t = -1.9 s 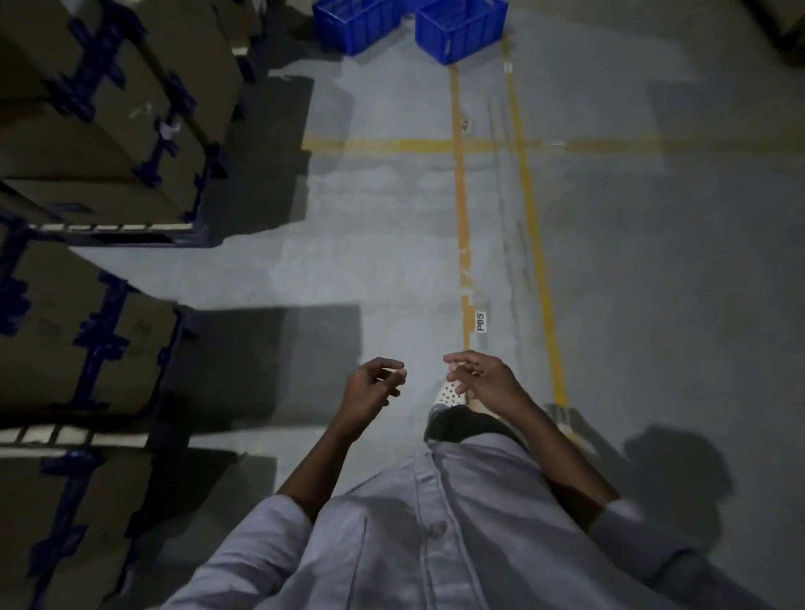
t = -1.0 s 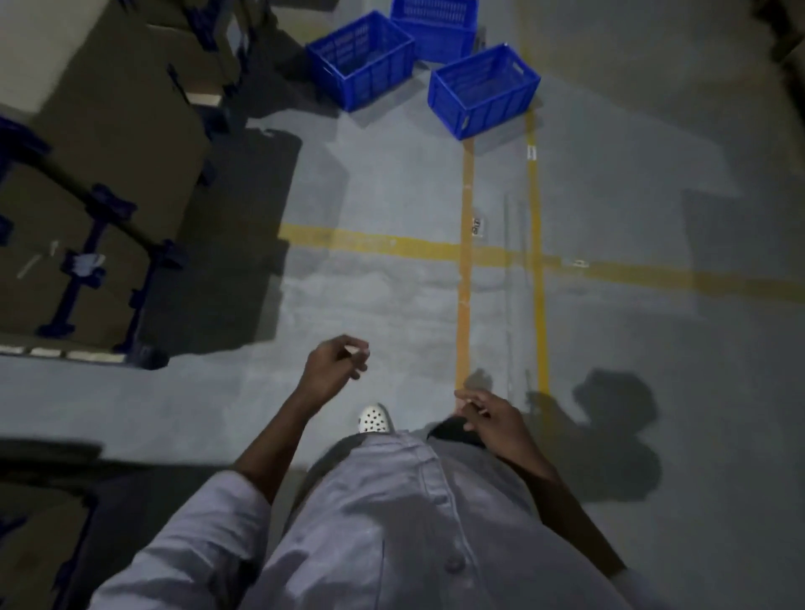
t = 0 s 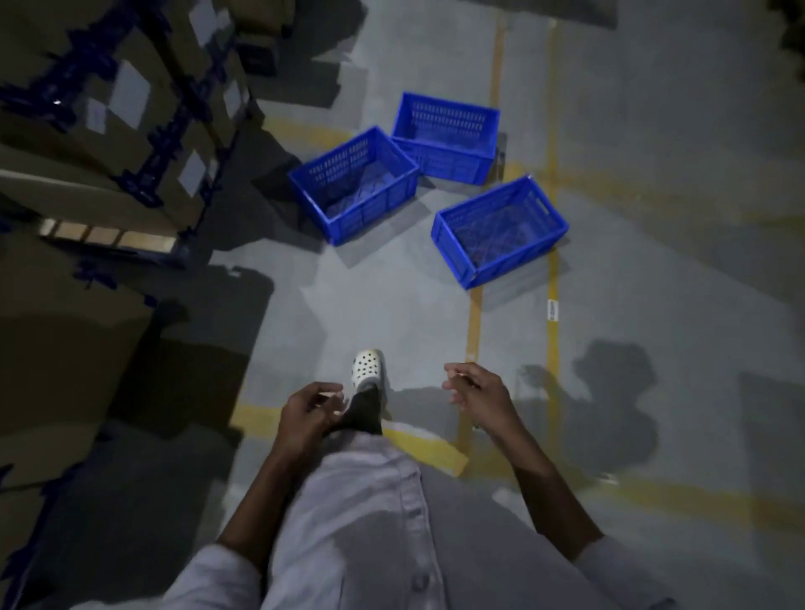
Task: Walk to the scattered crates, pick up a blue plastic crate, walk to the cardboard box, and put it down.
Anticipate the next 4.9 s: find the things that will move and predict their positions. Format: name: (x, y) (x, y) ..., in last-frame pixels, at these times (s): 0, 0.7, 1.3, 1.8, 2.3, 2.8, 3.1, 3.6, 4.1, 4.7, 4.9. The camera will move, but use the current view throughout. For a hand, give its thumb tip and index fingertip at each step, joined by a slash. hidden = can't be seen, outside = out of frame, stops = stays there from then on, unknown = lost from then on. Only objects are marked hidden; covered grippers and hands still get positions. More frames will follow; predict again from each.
blue plastic crate: (498, 231) (498, 231) (498, 231) (498, 231) (498, 231) (497, 228) (494, 232) (506, 224) (560, 168) (606, 152) (601, 176)
left hand: (341, 390)/(339, 388) (450, 197)/(454, 196) (524, 178)/(525, 177) (570, 140)/(558, 144) (512, 214)/(489, 215) (476, 255)/(451, 244) (466, 252)/(439, 244) (472, 240)/(444, 232) (503, 178)/(476, 178) (572, 204)/(546, 210) (590, 252)/(565, 263)
right hand: (453, 370)/(447, 363) (545, 216)/(541, 210) (615, 144)/(614, 138) (632, 110)/(630, 99) (555, 180)/(552, 168) (536, 212)/(535, 195) (535, 213)/(537, 196) (543, 204)/(546, 184) (593, 127)/(590, 115) (604, 63)/(587, 56) (583, 78)/(563, 72)

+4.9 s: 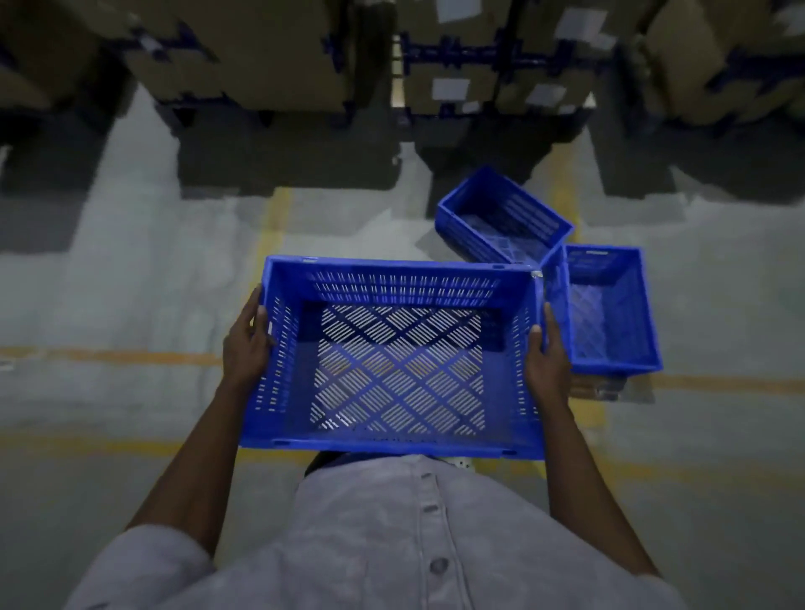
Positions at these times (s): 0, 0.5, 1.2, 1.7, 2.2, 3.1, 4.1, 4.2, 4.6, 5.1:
blue plastic crate: (399, 357) (240, 292) (35, 183) outside outside outside outside outside outside outside
left hand: (261, 302)/(254, 282) (70, 293)/(58, 280) outside outside outside outside outside outside outside outside
right hand: (535, 322)/(546, 301) (345, 202)/(354, 183) (83, 60)/(83, 46) outside outside outside outside outside outside outside

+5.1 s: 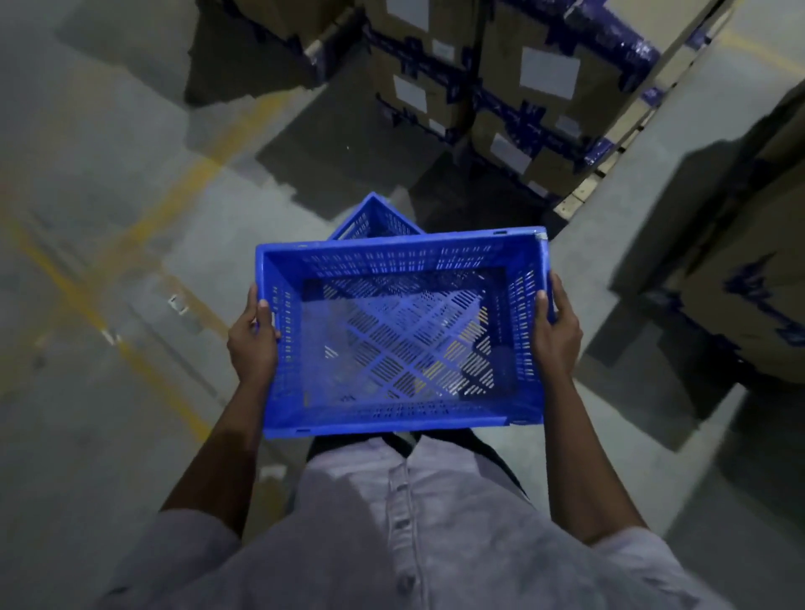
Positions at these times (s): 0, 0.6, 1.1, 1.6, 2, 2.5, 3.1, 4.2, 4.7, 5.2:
blue plastic crate: (405, 333) (397, 286) (391, 271) (392, 266) (390, 264) (391, 256) (390, 263) (394, 260) (391, 258) (388, 263)
left hand: (258, 298)/(243, 281) (301, 246)/(292, 227) (316, 222)/(312, 204) (321, 213)/(318, 193) (322, 210)/(319, 190) (329, 199)/(326, 178) (336, 194)/(338, 174) (342, 192)/(339, 182) (346, 192)/(349, 185) (340, 194)/(334, 193)
right hand: (546, 284)/(558, 267) (508, 274)/(518, 263) (489, 277)/(501, 269) (491, 280)/(502, 272) (488, 280)/(500, 272) (487, 277)/(499, 269) (481, 296)/(495, 294) (478, 298)/(499, 294) (477, 299)/(499, 295) (472, 306)/(494, 301)

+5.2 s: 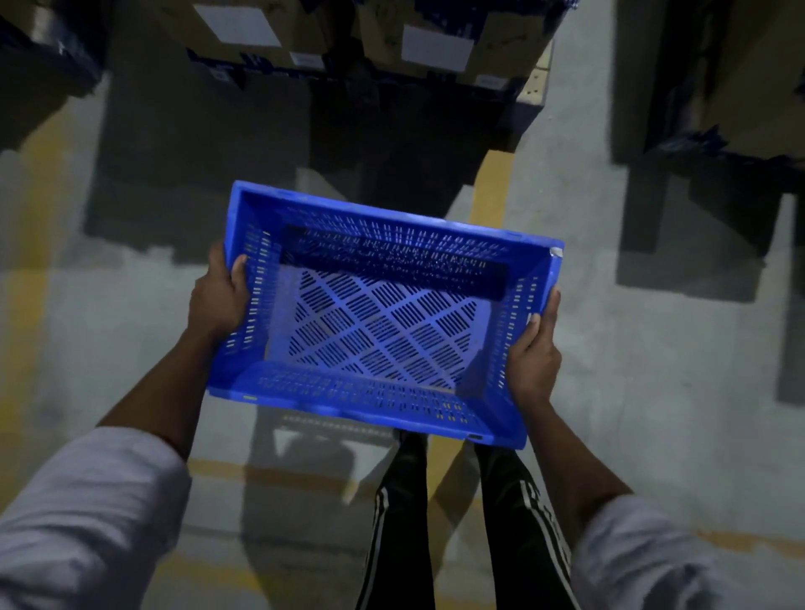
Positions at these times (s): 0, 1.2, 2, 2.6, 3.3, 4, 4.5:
blue plastic crate: (381, 316) (383, 312) (379, 312) (379, 312) (379, 312) (379, 312) (399, 310)
left hand: (243, 253)/(230, 252) (258, 285)/(211, 273) (531, 472)/(499, 478) (799, 609)/(743, 574) (493, 469)/(468, 443) (291, 311)/(214, 287) (312, 329)/(234, 284)
right hand: (538, 313)/(563, 287) (529, 304)/(560, 283) (698, 533)/(699, 493) outside (673, 481)/(674, 438) (534, 326)/(550, 306) (552, 329)/(571, 301)

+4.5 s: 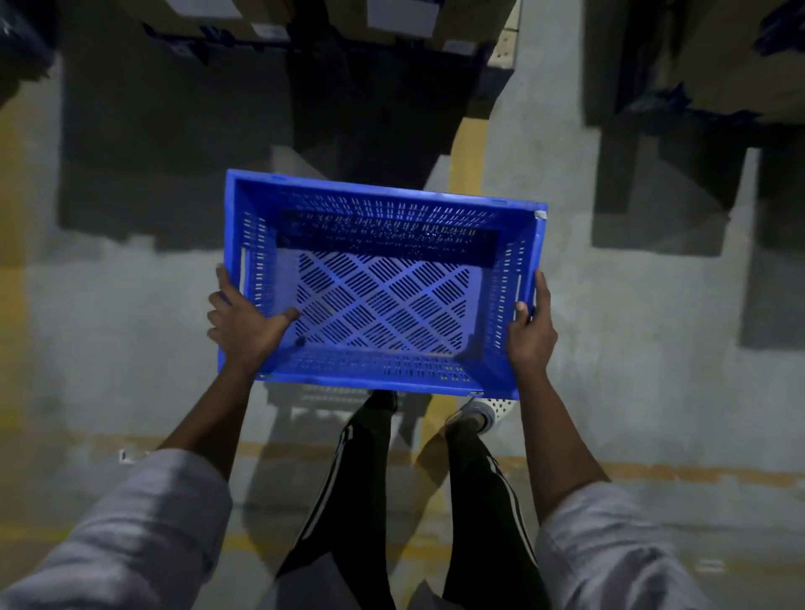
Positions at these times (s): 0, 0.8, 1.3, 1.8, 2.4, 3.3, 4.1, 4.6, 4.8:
blue plastic crate: (381, 285) (386, 287) (397, 288) (394, 289) (394, 291) (394, 292) (411, 304) stops
left hand: (300, 309)/(220, 269) (300, 324)/(224, 265) (266, 299)/(258, 282) (268, 293)/(285, 300) (226, 259)/(271, 264) (272, 266)/(249, 253) (511, 430)/(452, 369) (793, 453)/(747, 358) outside
right hand: (525, 295)/(542, 267) (530, 299)/(550, 267) (536, 302)/(560, 271) (523, 295)/(565, 278) (517, 301)/(559, 280) (503, 325)/(547, 280) (616, 422)/(629, 381) (776, 451)/outside outside

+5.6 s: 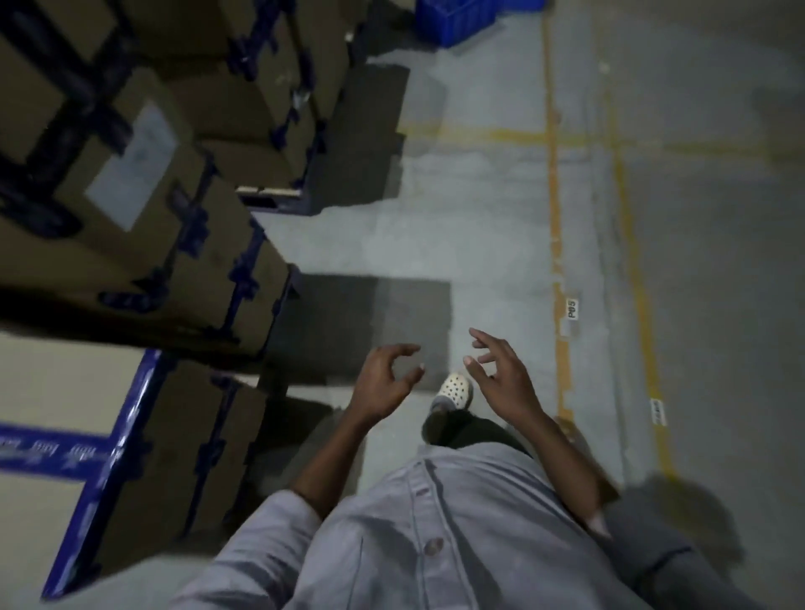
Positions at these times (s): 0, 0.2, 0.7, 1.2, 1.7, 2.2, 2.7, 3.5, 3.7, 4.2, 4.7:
blue plastic crate: (455, 16) (455, 16) (455, 16) (455, 16) (455, 16) (455, 16) (455, 16) (455, 16) (455, 16) (452, 17) outside
left hand: (422, 361)/(416, 345) (437, 262)/(433, 253) (456, 122)/(454, 121) (464, 39)/(465, 39) outside outside outside outside outside (438, 12)/(420, 16) outside
right hand: (469, 353)/(471, 328) (487, 249)/(487, 232) (503, 120)/(503, 108) (494, 28)/(494, 21) outside outside outside outside outside outside outside

